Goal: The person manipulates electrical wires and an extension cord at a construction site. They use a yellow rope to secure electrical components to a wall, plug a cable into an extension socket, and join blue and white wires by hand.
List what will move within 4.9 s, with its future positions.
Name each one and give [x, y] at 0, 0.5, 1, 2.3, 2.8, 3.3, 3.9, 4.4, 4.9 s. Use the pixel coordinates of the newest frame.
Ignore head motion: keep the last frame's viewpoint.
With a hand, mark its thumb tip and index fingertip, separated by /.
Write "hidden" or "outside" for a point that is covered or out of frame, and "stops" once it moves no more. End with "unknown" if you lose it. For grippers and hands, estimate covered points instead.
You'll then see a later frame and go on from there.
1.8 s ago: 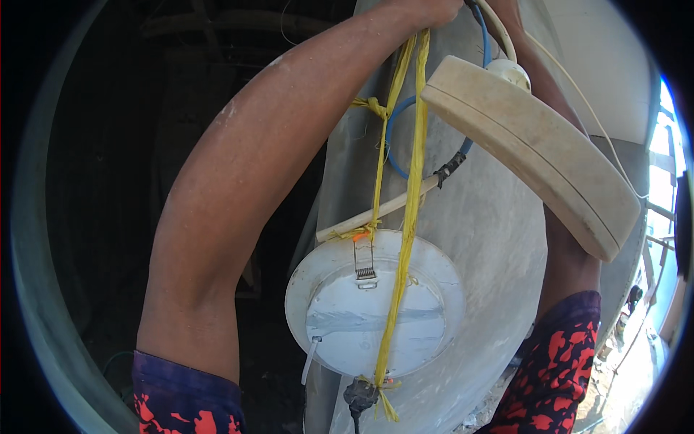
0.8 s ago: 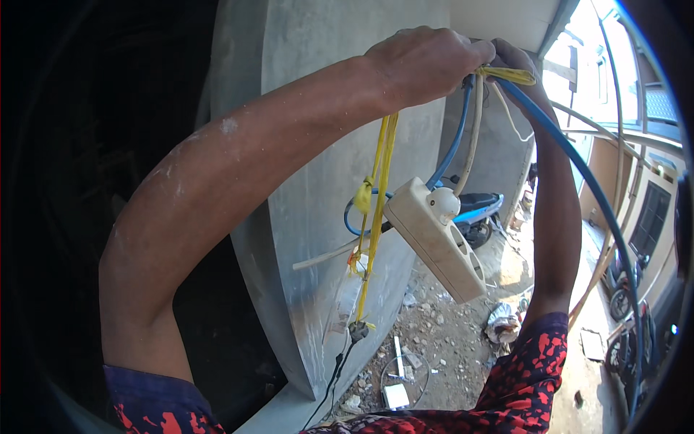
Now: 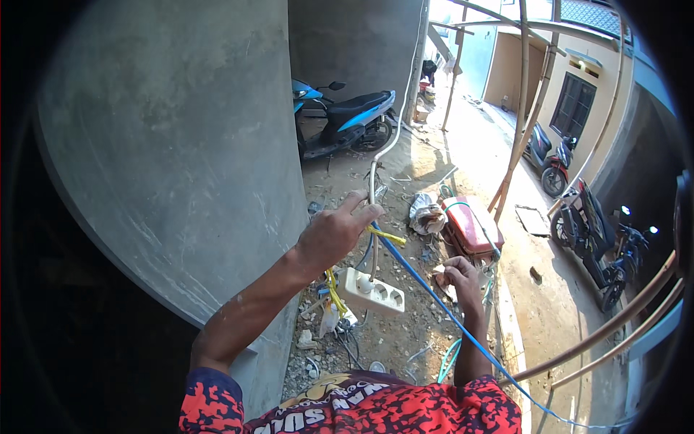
cream three-socket power strip: [374, 291] [433, 279] [436, 261] [454, 236] [457, 227] [458, 210] [471, 182] [484, 174] [485, 181]
white cable with plug: [373, 190] [430, 225] [458, 218] [480, 202] [464, 199] [454, 186] [462, 170] [482, 166] [482, 167]
blue spliced cable: [398, 256] [446, 269] [464, 240] [487, 220] [477, 216] [470, 202] [475, 178] [486, 175] [491, 182]
yellow rope: [334, 288] [410, 286] [414, 257] [331, 231] [361, 213] [425, 179] [450, 162] [467, 161] [471, 161]
round white LED lamp: [329, 317] hidden hidden [340, 235] [380, 215] [424, 194] hidden hidden [475, 169]
left hand: [359, 219]/[372, 210] [421, 248]/[433, 240] [421, 223]/[421, 217] [315, 204]/[320, 211] [360, 192]/[366, 200] [438, 182]/[438, 189] [465, 166]/[463, 169] [478, 166]/[474, 167] [482, 165]/[480, 168]
right hand: [446, 269]/[444, 268] [449, 274]/[443, 254] [472, 237]/[459, 234] [495, 219]/[487, 218] [484, 211]/[477, 215] [471, 198]/[471, 204] [475, 176]/[474, 182] [490, 174]/[493, 175] [492, 177]/[490, 177]

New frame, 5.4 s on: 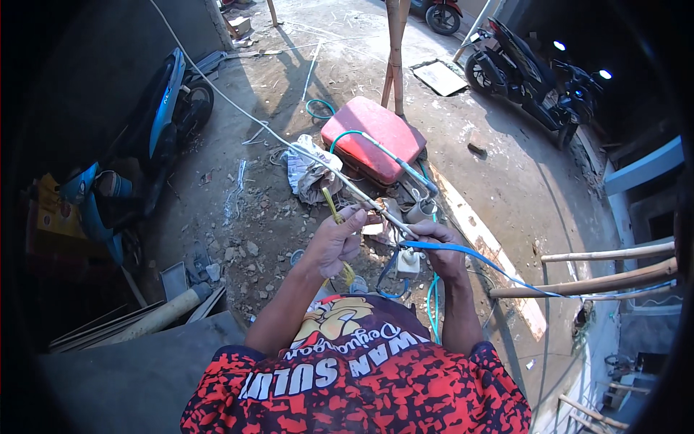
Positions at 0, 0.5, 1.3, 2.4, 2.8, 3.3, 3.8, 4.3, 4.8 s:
cream three-socket power strip: [409, 260] [410, 267] [389, 257] [386, 253] [396, 253] [387, 244] [375, 273] [374, 274] [376, 244]
white cable with plug: [382, 213] [402, 227] [378, 225] [369, 223] [379, 226] [375, 224] [358, 236] [350, 232] [356, 230]
blue spliced cable: [425, 245] [437, 262] [426, 260] [427, 260] [434, 255] [426, 248] [412, 264] [408, 255] [412, 245]
yellow rope: [334, 212] [362, 221] [340, 224] [338, 220] [355, 229] [342, 223] [336, 235] [324, 231] [327, 230]
round white LED lamp: [368, 261] [373, 263] hidden hidden hidden [369, 265] [355, 305] [359, 284] [364, 262]
left hand: [361, 211]/[372, 212] [393, 227]/[394, 227] [365, 229]/[371, 241] [361, 217]/[369, 230] [387, 234]/[385, 232] [372, 228]/[370, 226] [365, 243]/[358, 238] [352, 236]/[350, 237] [354, 232]/[356, 234]
right hand: [419, 235]/[410, 231] [431, 252]/[424, 244] [413, 236]/[406, 239] [414, 267]/[412, 251] [409, 249]/[412, 244] [410, 248]/[405, 240] [386, 262]/[386, 253] [386, 258]/[385, 251] [404, 251]/[399, 244]

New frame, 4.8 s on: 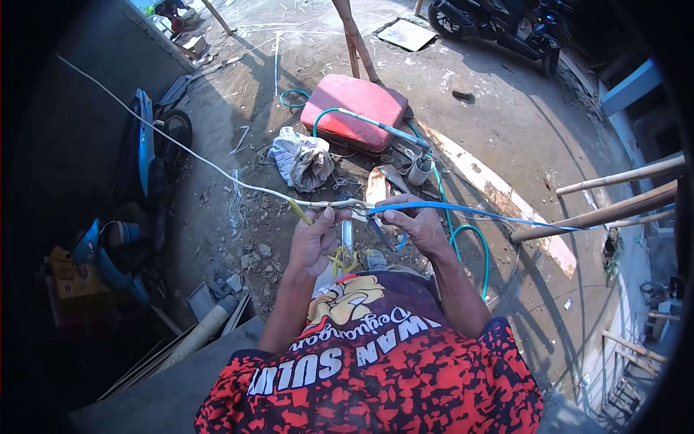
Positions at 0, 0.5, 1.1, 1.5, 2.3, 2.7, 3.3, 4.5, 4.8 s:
cream three-socket power strip: [356, 214] [358, 223] [347, 216] [339, 232] [324, 232] [333, 233] [345, 247] hidden hidden
white cable with plug: [331, 204] [324, 198] [327, 191] [314, 205] [302, 211] [314, 204] [305, 207] [321, 197] [322, 206]
blue spliced cable: [395, 206] [386, 198] [378, 207] [361, 215] [349, 208] [360, 205] [343, 225] [361, 240] [361, 245]
yellow rope: [300, 213] [291, 208] [306, 240] [315, 225] [305, 237] [299, 234] [294, 239] [322, 250] [322, 256]
left hand: [327, 207]/[333, 209] [315, 202]/[324, 205] [333, 233]/[332, 228] [331, 225]/[334, 228] [321, 235]/[326, 241] [317, 226]/[324, 231] [314, 231]/[319, 237] [341, 247]/[336, 243] [340, 253]/[336, 250]
right hand: [387, 214]/[382, 208] [364, 213]/[361, 204] [356, 222]/[357, 211] [342, 228]/[341, 221] [342, 223]/[341, 216] [348, 216]/[350, 204] [343, 250]/[347, 235] [344, 251]/[345, 243] [337, 260]/[333, 245]

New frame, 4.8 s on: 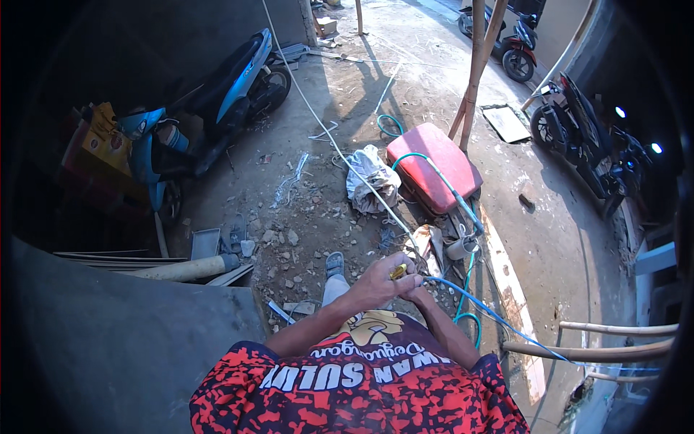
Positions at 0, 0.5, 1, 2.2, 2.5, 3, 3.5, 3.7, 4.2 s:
cream three-socket power strip: hidden [386, 246] [362, 258] [356, 260] [355, 256] [326, 248] [353, 259] [371, 256] [392, 285]
white cable with plug: [407, 231] [443, 266] [438, 294] [446, 299] [431, 278] [420, 260] [432, 247] [446, 243] [422, 249]
blue spliced cable: [436, 279] [457, 303] [439, 326] [441, 309] [421, 305] [412, 300] [430, 291] [439, 288] [417, 280]
yellow rope: [398, 271] [332, 278] [341, 267] [332, 258] [328, 253] [343, 292] [337, 256] [348, 263] [339, 251]
round white LED lamp: hidden [342, 263] hidden [376, 266] [380, 281] [365, 277] [362, 278] stops
left hand: [417, 277]/[411, 273] [330, 246]/[339, 255] [366, 272]/[372, 269] [345, 258]/[359, 259] [341, 252]/[358, 252] [316, 238]/[334, 250] [352, 259]/[353, 272] [366, 251]/[363, 257] [364, 246]/[364, 246]
right hand: [383, 282]/[385, 268] [403, 265]/[406, 254] [381, 291]/[383, 268] [417, 321]/[418, 317] [458, 298]/[458, 292] [423, 277]/[419, 267] [439, 262]/[440, 252] [450, 258]/[451, 250] [431, 270]/[429, 252]

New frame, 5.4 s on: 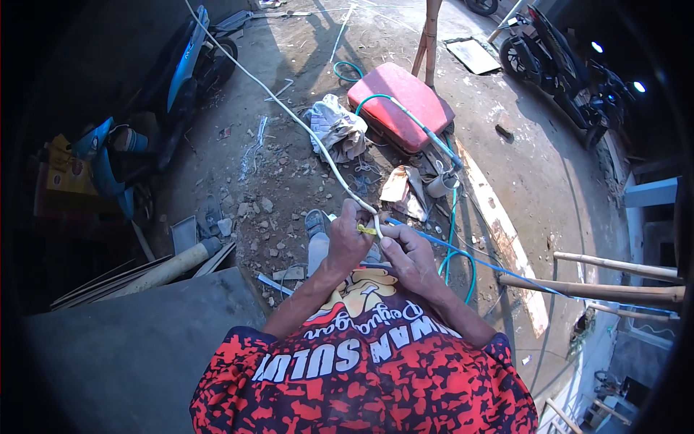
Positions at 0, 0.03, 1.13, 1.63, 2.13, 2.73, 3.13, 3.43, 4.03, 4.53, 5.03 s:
white cable with plug: [373, 213] [373, 211] [386, 206] [375, 213] [378, 216] [383, 223] [373, 218] [382, 222] [367, 221] [369, 223] [363, 218]
blue spliced cable: [418, 232] [418, 234] [452, 250] [414, 230] [429, 245] [462, 282] [463, 284] [474, 282] [406, 276] [409, 276] [403, 287]
yellow rope: [367, 230] [365, 228] [364, 228] [352, 214] [348, 217] [355, 241] [356, 246] [351, 248] [325, 242] [321, 235] [338, 231]
left hand: [377, 218]/[365, 211] [377, 216]/[365, 209] [382, 212]/[375, 201] [371, 204]/[364, 195] [376, 215]/[369, 204] [383, 239]/[371, 226] [371, 239]/[363, 220] [367, 238]/[369, 219] [355, 235]/[357, 223] [349, 231]/[359, 227] [365, 231]/[365, 216]
right hand: [385, 241]/[380, 234] [387, 239]/[380, 231] [392, 230]/[392, 215] [399, 260]/[397, 243] [388, 256]/[388, 240] [391, 226]/[392, 220] [388, 238]/[387, 227] [391, 245]/[388, 235] [394, 222]/[392, 202] [376, 230]/[369, 203] [378, 230]/[389, 227]

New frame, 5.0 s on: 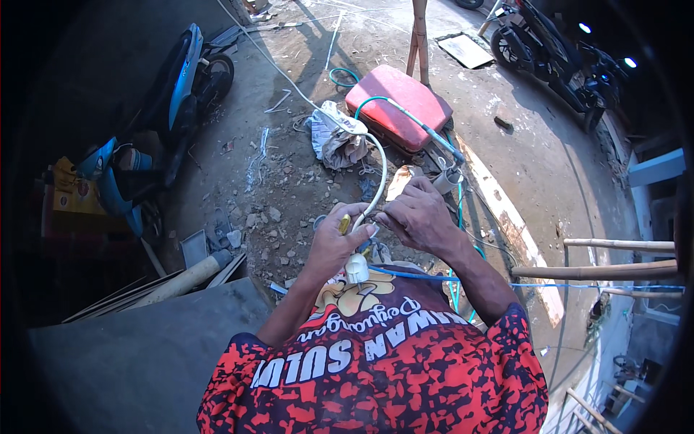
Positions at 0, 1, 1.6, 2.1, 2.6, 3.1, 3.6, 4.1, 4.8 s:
blue spliced cable: [412, 275] [416, 271] [419, 275] [421, 282] [422, 269] [423, 272] [423, 272] [522, 279] [519, 275]
left hand: [370, 222]/[370, 208] [364, 217]/[373, 207] [371, 227]/[377, 217] [373, 230]/[378, 219] [370, 232]/[376, 222] stops
right hand: [382, 220]/[393, 216] [399, 220]/[400, 214] [397, 230]/[390, 220] [391, 232]/[386, 224] [382, 224]/[391, 236] [386, 230]/[390, 230] [393, 212]/[400, 212] [382, 260]/[390, 256] [396, 259]/[388, 245]

